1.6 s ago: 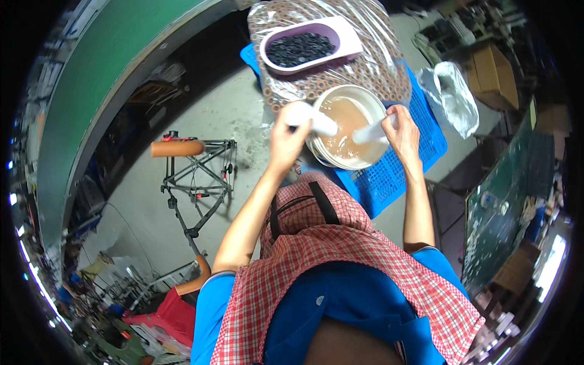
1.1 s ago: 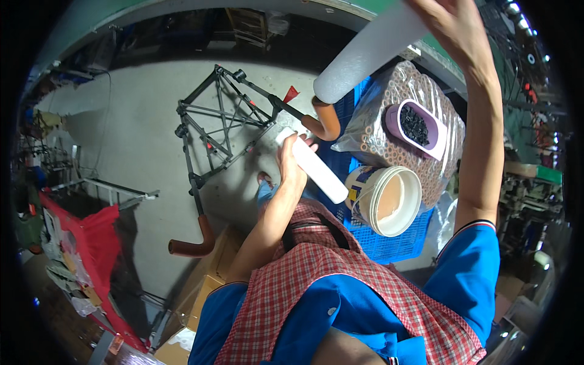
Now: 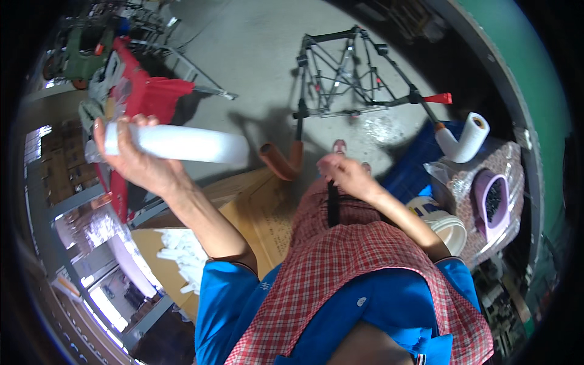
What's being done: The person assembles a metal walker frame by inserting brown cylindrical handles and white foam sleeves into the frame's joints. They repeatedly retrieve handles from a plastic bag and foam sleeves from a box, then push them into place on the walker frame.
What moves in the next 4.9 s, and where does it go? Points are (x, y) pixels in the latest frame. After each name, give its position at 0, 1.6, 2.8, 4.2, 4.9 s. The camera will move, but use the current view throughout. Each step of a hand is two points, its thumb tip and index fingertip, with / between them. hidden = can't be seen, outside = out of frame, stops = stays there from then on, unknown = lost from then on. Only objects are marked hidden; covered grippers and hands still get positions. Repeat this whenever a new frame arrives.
white foam sleeve: (464, 146) (453, 172) hidden hidden hidden
white foam sleeve: (175, 143) (270, 195) hidden hidden hidden
purple bin of black caps: (492, 201) (492, 201) (492, 201) (494, 191) (495, 36)
left hand: (129, 122)/(107, 116) (316, 119)/(312, 114) unknown
right hand: (326, 166)/(324, 164) (403, 99)/(404, 103) unknown

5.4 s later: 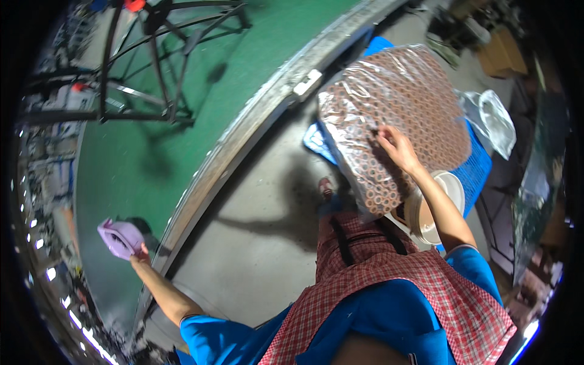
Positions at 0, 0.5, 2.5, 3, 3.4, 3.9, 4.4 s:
purple bin of black caps: (122, 238) (145, 217) stops
clear plastic bag of brown handles: (392, 119) (392, 119) (392, 118) (413, 114) (442, 111) (467, 132) (464, 150)
white plastic bucket: (434, 207) (431, 210) (409, 221) stops
left hand: (129, 241)/(128, 237) (231, 189)/(238, 187) (330, 131)/(332, 126) (373, 91)/(372, 87) (452, 73)/(442, 59) (448, 105)/(441, 85) (415, 91)/(410, 94)
right hand: (379, 138)/(381, 130) (441, 179)/(442, 177) (452, 151)/(447, 150) (449, 168)/(445, 165) (454, 171)/(449, 165) (462, 195)/(460, 190) (501, 197)/(499, 191)

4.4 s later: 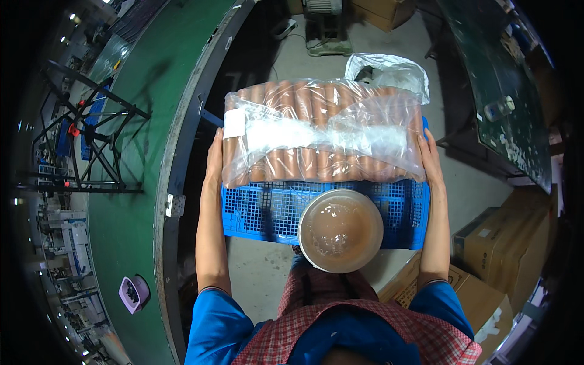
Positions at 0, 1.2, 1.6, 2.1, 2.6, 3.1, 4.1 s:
clear plastic bag of brown handles: (323, 132) (372, 161) (373, 162) (368, 159) (367, 161) (368, 157) (369, 163)
left hand: (218, 133)/(233, 132) (352, 178)/(359, 151) (365, 166)/(363, 148) (366, 162)/(362, 144) (353, 172)/(344, 148) (386, 201)/(379, 192) (371, 228)/(365, 215)
right hand: (420, 136)/(423, 130) (450, 202)/(463, 191) (383, 185)/(390, 162) (379, 163)/(384, 152) (383, 161)/(390, 153) (384, 164)/(389, 153) (348, 143)/(344, 135)

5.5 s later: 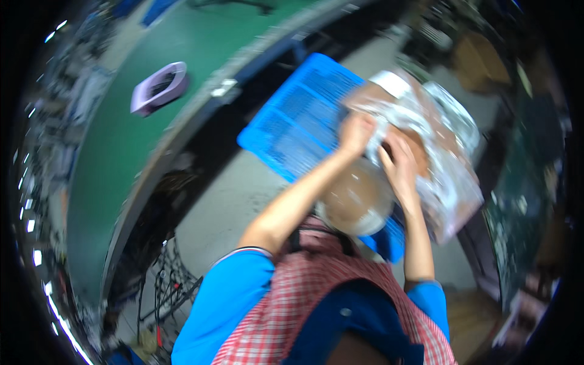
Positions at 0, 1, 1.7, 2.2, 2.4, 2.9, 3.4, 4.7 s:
black metal frame with bare handlebars: hidden (141, 191) (141, 191) (141, 191) (166, 288) (168, 287) (209, 258) (220, 257)
purple bin of black caps: (160, 89) (178, 64) (284, 146) (307, 146) (299, 146) (308, 140) stops
left hand: (374, 128)/(373, 127) (181, 92)/(180, 90) (277, 157)/(283, 148) (164, 324)/(166, 329) (148, 339)/(150, 349) (141, 333)/(146, 335) (161, 272)/(170, 283) (392, 121)/(377, 116)
right hand: (385, 149)/(390, 138) (379, 141)/(384, 134) (315, 155)/(317, 153) (305, 162)/(310, 155) (291, 186)/(295, 180) (228, 221)/(233, 217) (409, 157)/(407, 152) (397, 108)/(398, 103)

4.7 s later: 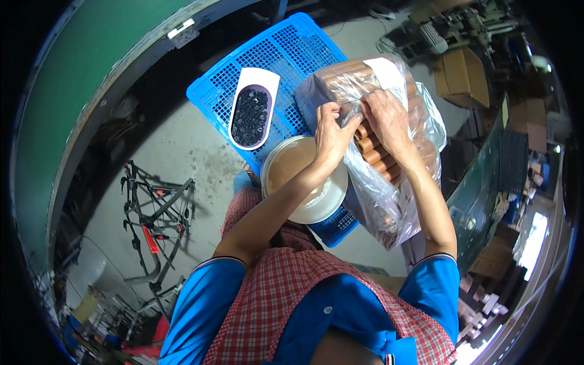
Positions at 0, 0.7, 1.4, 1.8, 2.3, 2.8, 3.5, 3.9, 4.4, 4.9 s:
left hand: (354, 119)/(338, 107) (340, 102)/(338, 99) (349, 109)/(340, 102) (352, 102)/(354, 98) (351, 139)/(346, 153) (339, 145)/(333, 137) (379, 214)/(379, 206) (370, 217)/(373, 206) (204, 266)/(207, 257) (132, 280)/(146, 274)
right hand: (366, 109)/(368, 103) (360, 94)/(363, 91) (366, 106)/(370, 96) (371, 101)/(376, 93) (378, 84)/(381, 82) (387, 155)/(391, 138) (401, 212)/(405, 209) (398, 194)/(399, 187) (379, 177)/(377, 166) (255, 126)/(256, 119)

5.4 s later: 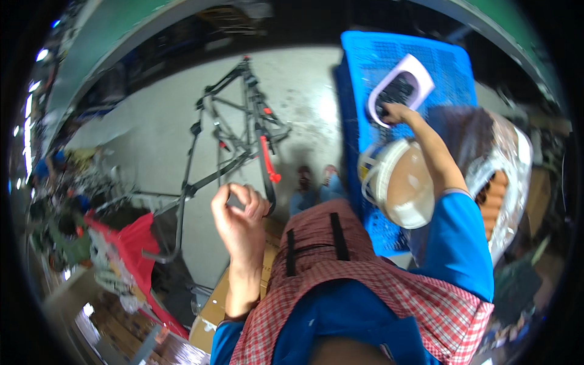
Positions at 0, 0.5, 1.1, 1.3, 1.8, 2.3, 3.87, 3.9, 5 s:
black metal frame with bare handlebars: (233, 137) (250, 126) (200, 157) (204, 184) (203, 170) (219, 150) (238, 121) stops
small black end cap: hidden hidden (328, 164) (277, 209) hidden hidden hidden hidden hidden
left hand: (218, 186)/(240, 204) (230, 186)/(258, 214) (302, 194)/(302, 151) (256, 219)/(262, 191) (135, 250)/(132, 239) (150, 252)/(155, 243) (92, 175)/(107, 148) (116, 147)/(136, 123) (377, 111)/(376, 113)
right hand: (385, 121)/(385, 111) (391, 115)/(389, 115) (316, 167)/(305, 156) (272, 214)/(260, 203) (246, 183)/(243, 167) (257, 182)/(250, 167) (387, 217)/(381, 212) (396, 223)/(388, 220) (388, 223)/(390, 220)

